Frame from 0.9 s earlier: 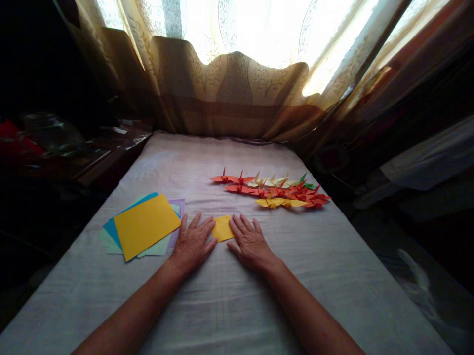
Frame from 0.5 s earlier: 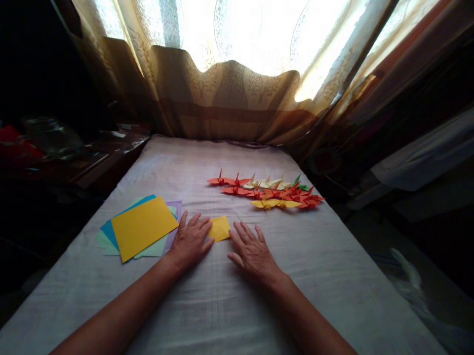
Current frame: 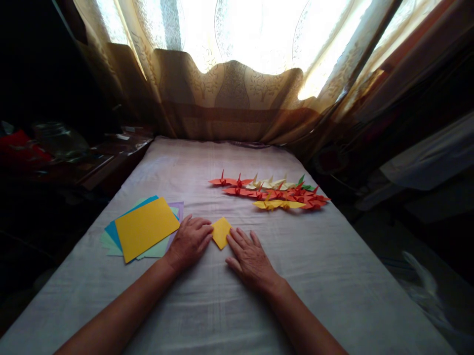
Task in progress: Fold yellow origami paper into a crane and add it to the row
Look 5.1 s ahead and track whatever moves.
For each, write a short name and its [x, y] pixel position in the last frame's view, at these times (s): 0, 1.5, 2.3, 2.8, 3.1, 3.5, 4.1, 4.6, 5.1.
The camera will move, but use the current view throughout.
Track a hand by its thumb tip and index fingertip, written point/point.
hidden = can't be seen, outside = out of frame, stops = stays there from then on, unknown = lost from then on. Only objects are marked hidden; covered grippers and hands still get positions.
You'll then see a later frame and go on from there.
stack of colored origami sheets: [145, 230] [145, 230] [145, 230] [145, 230] [145, 228] [140, 227] [147, 217] [166, 222] [164, 219]
left hand: [213, 236]/[217, 232] [208, 240]/[213, 229] [213, 246]/[213, 239] [214, 249]/[213, 241] [190, 235]/[184, 218] [163, 232]/[165, 218] [168, 212]/[168, 210] [162, 218]/[156, 206] [150, 215]/[140, 205]

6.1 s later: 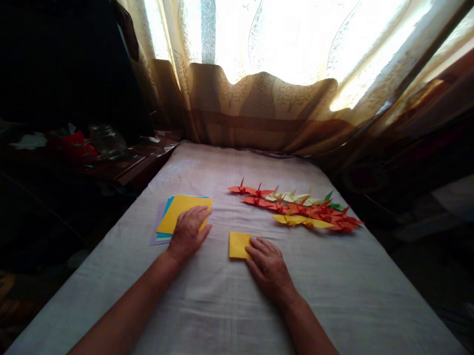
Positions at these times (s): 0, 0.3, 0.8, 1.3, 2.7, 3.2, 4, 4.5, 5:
small folded yellow paper: [240, 246] [241, 245] [242, 243] [243, 243] [243, 245] [242, 245] [242, 245] [241, 235] [241, 236]
left hand: [207, 228]/[211, 215] [234, 263]/[240, 253] [237, 254]/[239, 252] [236, 256]/[239, 251] [236, 250]/[235, 252] [234, 248]/[231, 249] [235, 247]/[236, 243] [235, 242]/[234, 244] [235, 238]/[230, 242]
right hand: [249, 258]/[244, 249] [250, 259]/[245, 249] [248, 259]/[245, 251] [253, 252]/[250, 250] [253, 253]/[251, 254] [253, 249]/[253, 255] [252, 249]/[253, 254] [250, 244]/[249, 245] [251, 241]/[251, 245]

